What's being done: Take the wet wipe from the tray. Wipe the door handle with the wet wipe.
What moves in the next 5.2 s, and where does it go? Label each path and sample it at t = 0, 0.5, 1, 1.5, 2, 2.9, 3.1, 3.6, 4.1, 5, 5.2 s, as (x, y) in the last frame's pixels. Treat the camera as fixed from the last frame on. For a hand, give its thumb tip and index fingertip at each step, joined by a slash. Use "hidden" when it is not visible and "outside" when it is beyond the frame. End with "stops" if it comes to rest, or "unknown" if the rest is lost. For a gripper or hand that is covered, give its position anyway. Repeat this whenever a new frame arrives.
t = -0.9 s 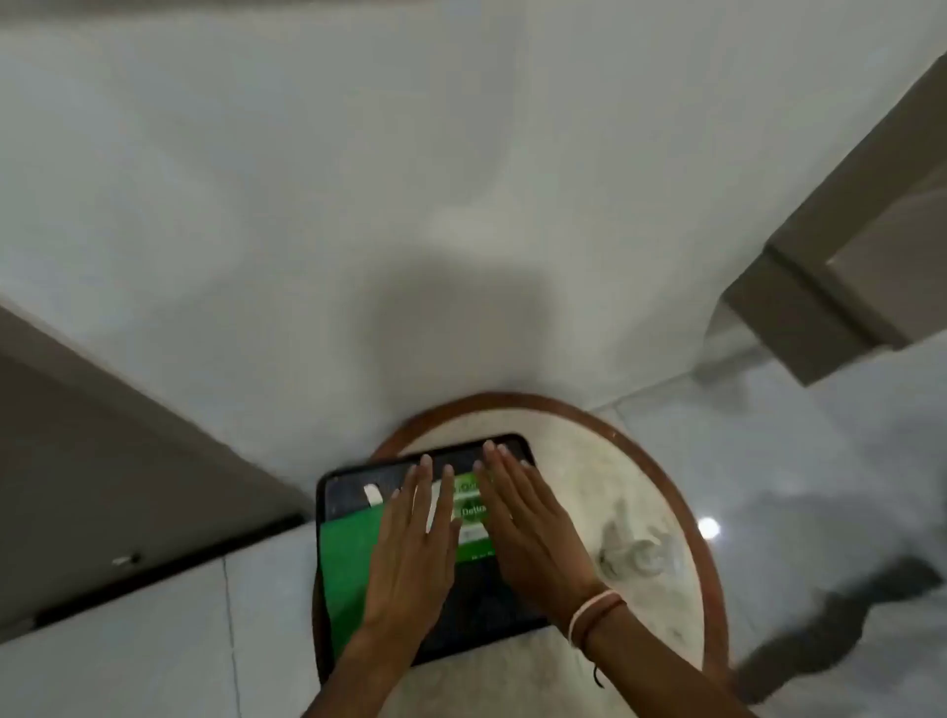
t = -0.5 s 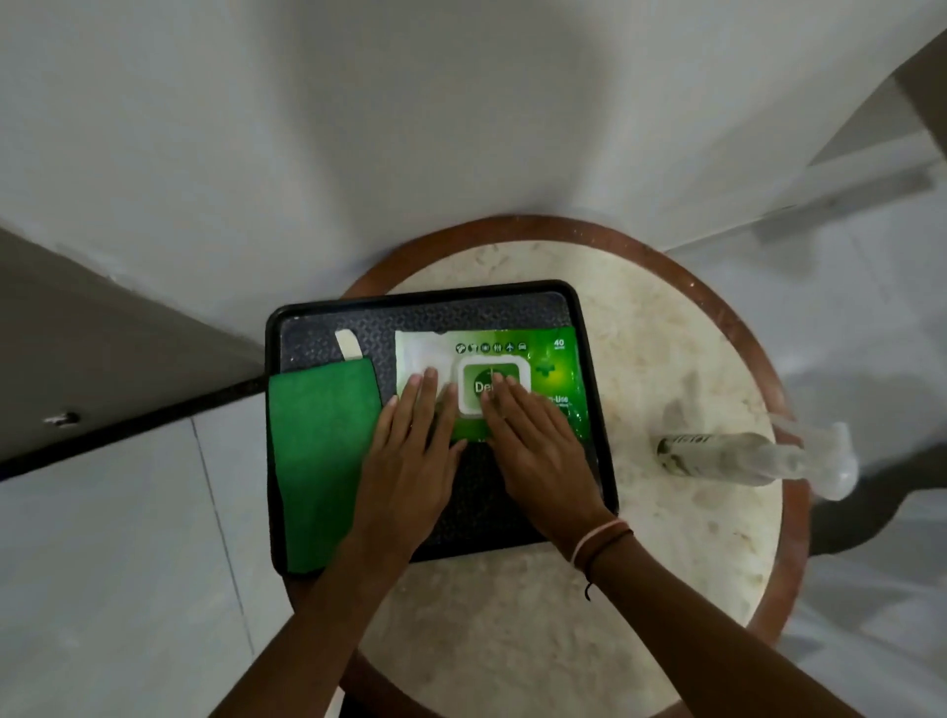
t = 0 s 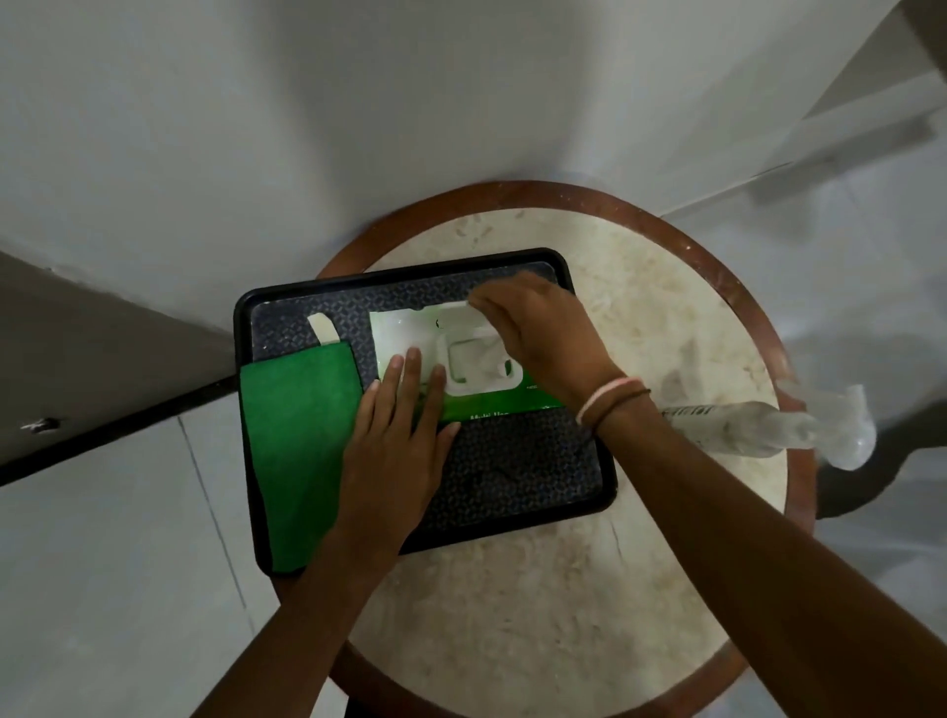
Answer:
white wet wipe: hidden (482, 350) (420, 381) hidden hidden hidden hidden hidden hidden hidden hidden
green wet wipe pack with flip lid: (468, 361) (479, 362) (449, 374) stops
left hand: (451, 418)/(429, 370) (463, 370)/(454, 364) (357, 359)/(380, 364) unknown
right hand: (483, 300)/(477, 300) (472, 284)/(467, 286) (439, 297)/(435, 299) unknown

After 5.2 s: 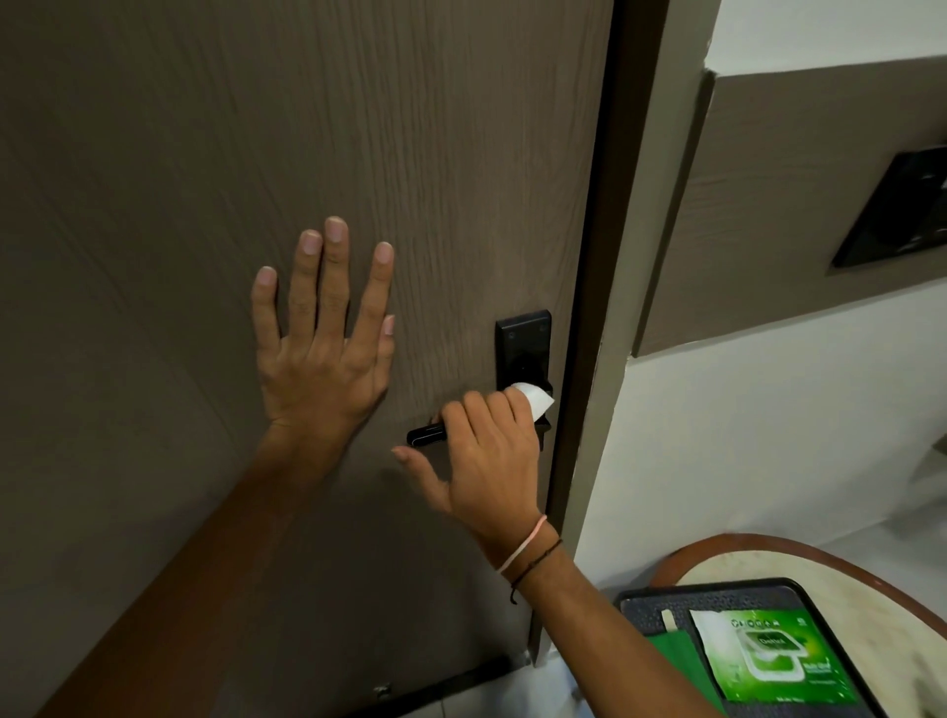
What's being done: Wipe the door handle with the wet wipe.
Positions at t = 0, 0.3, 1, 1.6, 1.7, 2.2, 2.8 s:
white wet wipe: (525, 403) (454, 408) (514, 404) (458, 413) (429, 425) (475, 431) (764, 553)
left hand: (374, 305)/(365, 245) (375, 304)/(364, 246) (375, 307)/(363, 248) (380, 307)/(368, 252) (379, 308)/(370, 253) (377, 307)/(371, 245) (742, 538)/(727, 528)
right hand: (397, 437)/(445, 427) (365, 486)/(412, 406) (383, 478)/(481, 400) (400, 451)/(394, 419) (398, 462)/(380, 435) (440, 473)/(464, 424) (787, 544)/(755, 508)

